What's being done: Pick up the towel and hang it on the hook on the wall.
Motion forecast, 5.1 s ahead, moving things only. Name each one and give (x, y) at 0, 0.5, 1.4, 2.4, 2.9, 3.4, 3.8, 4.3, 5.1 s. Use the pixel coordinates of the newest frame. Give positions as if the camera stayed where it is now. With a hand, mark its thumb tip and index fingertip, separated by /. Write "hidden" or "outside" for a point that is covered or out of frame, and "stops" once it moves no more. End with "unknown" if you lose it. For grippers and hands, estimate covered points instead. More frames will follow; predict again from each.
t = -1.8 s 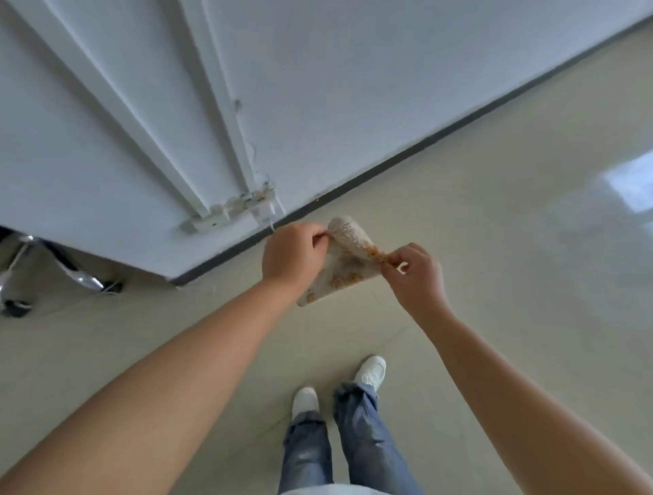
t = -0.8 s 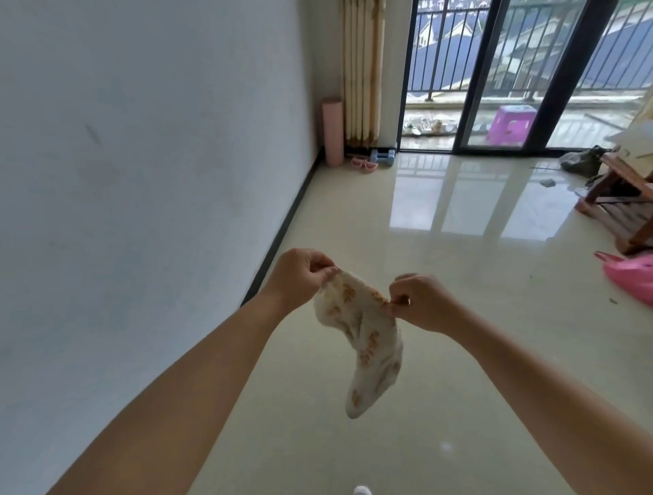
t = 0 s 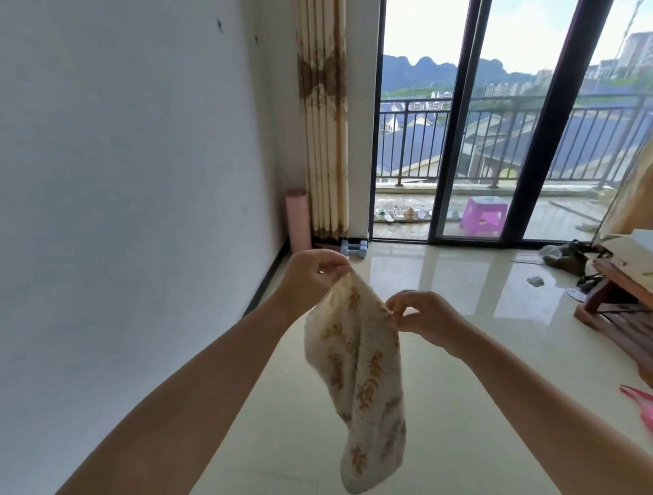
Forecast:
cream towel with orange leaf pattern: (359, 373) (355, 214) (337, 150) (305, 119) (298, 114) (294, 122) (297, 121) (272, 99) (228, 63)
left hand: (344, 268)/(347, 260) (343, 160)/(344, 158) (319, 116)/(318, 119) (291, 108)/(295, 108) (282, 114)/(284, 113) (277, 127)/(282, 126) (273, 95)/(278, 95) (248, 67)/(254, 68) (214, 24)/(212, 25)
right hand: (385, 324)/(396, 325) (359, 191)/(358, 190) (332, 129)/(335, 125) (292, 90)/(291, 91) (283, 86)/(285, 86) (277, 94)/(277, 95) (281, 114)/(282, 114) (255, 80)/(259, 84) (226, 28)/(220, 27)

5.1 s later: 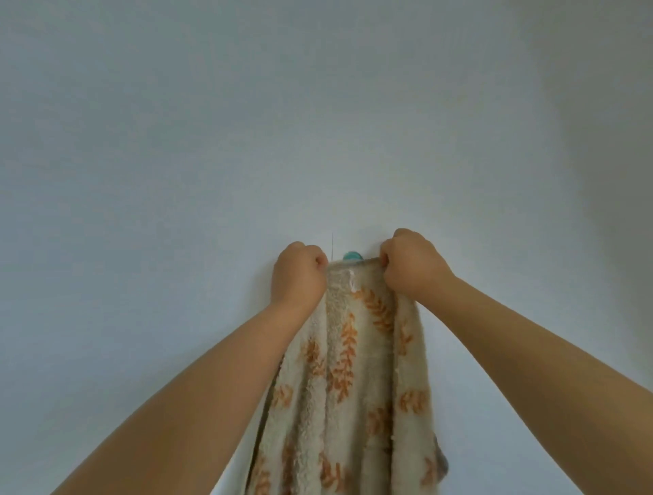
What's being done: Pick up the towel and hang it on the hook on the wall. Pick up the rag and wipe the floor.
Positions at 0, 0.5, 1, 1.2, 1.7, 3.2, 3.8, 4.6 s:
cream towel with orange leaf pattern: (347, 383) outside outside hidden hidden hidden hidden hidden
left hand: (307, 261)/(322, 266) (278, 426)/(288, 405) unknown
right hand: (395, 258)/(384, 261) (396, 465)/(382, 448) unknown

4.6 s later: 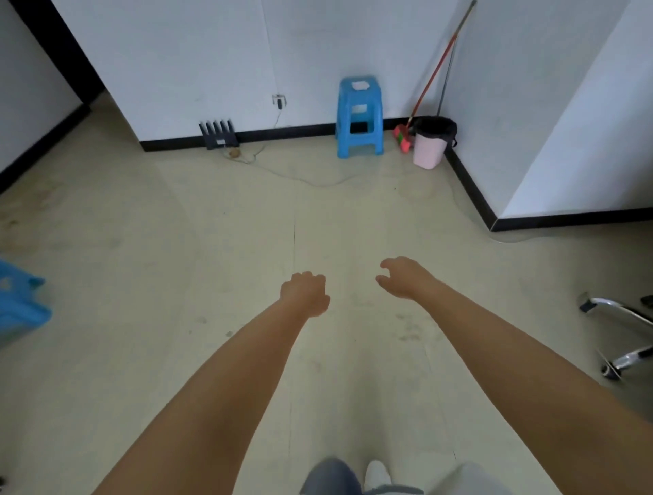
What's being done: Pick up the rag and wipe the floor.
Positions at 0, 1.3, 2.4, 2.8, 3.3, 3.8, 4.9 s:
folded white rag: (360, 86) (360, 86) (360, 86) (360, 86) (360, 90) (357, 90) (394, 79)
left hand: (325, 291)/(318, 278) (322, 67)/(319, 69) (350, 66)/(348, 71) (355, 86)/(351, 91) (354, 91)/(352, 95) (351, 86)/(350, 88) (400, 73)/(402, 79)
right hand: (378, 276)/(382, 263) (348, 62)/(351, 65) (368, 68)/(369, 73) (366, 86)/(368, 88) (368, 92)/(366, 92) (364, 99)/(363, 96) (385, 85)/(388, 83)

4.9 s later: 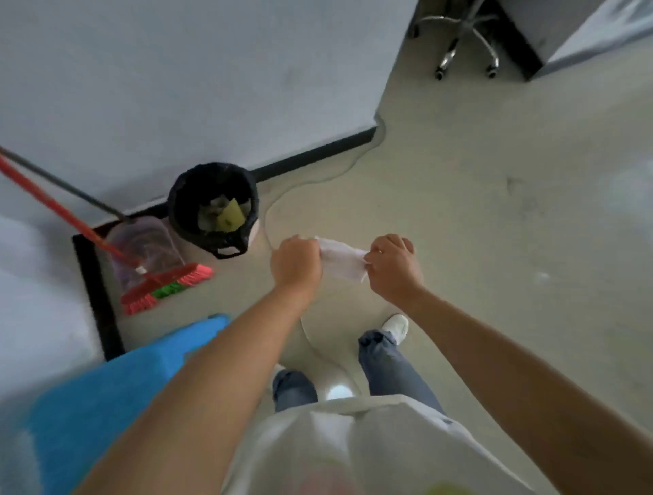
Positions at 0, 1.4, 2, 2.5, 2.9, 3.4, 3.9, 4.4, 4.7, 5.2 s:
folded white rag: (342, 259) outside outside outside outside outside outside outside outside outside
left hand: (308, 245)/(310, 242) outside outside outside outside outside outside outside outside outside/(650, 84)
right hand: (376, 279)/(367, 273) outside outside outside outside outside outside outside outside outside

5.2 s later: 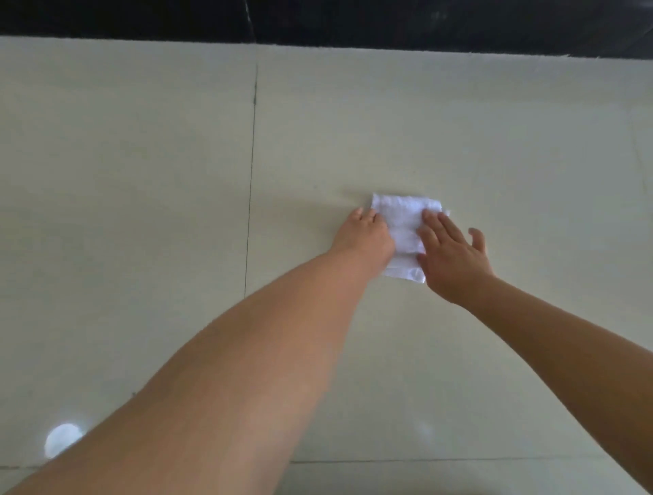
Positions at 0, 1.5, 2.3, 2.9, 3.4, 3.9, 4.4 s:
folded white rag: (406, 235) (396, 245) (301, 173) (487, 312) (333, 298) (469, 390) (476, 241)
left hand: (376, 230)/(379, 214) (361, 246)/(357, 242) (279, 203)/(273, 206) (453, 329)/(441, 336) (304, 318)/(299, 312) (441, 389)/(429, 393) (449, 254)/(429, 259)
right hand: (421, 250)/(420, 217) (417, 274)/(424, 258) (323, 179)/(314, 142) (506, 337)/(501, 317) (355, 326)/(359, 289) (498, 429)/(496, 399) (490, 261)/(497, 221)

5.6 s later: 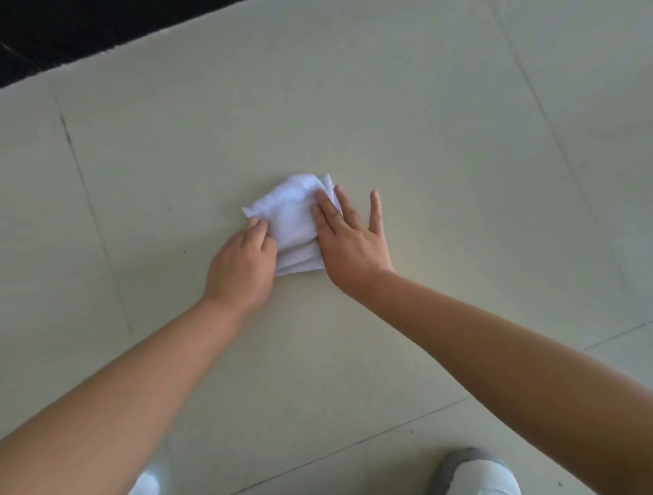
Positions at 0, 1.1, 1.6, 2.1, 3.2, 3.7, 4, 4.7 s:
folded white rag: (293, 223) (307, 182) (432, 248) (441, 266) (542, 79) (550, 190) outside (580, 267)
left hand: (255, 269)/(247, 278) (277, 217)/(277, 225) (384, 261)/(366, 275) (413, 240)/(428, 222) (524, 92)/(516, 76) (529, 210)/(506, 214) outside/(643, 174) (556, 287)/(545, 296)
right hand: (332, 232)/(322, 196) (338, 188)/(322, 149) (461, 295)/(466, 264) (461, 303)/(460, 267) (574, 83)/(561, 58) (597, 199)/(566, 194) outside (622, 279)/(586, 262)

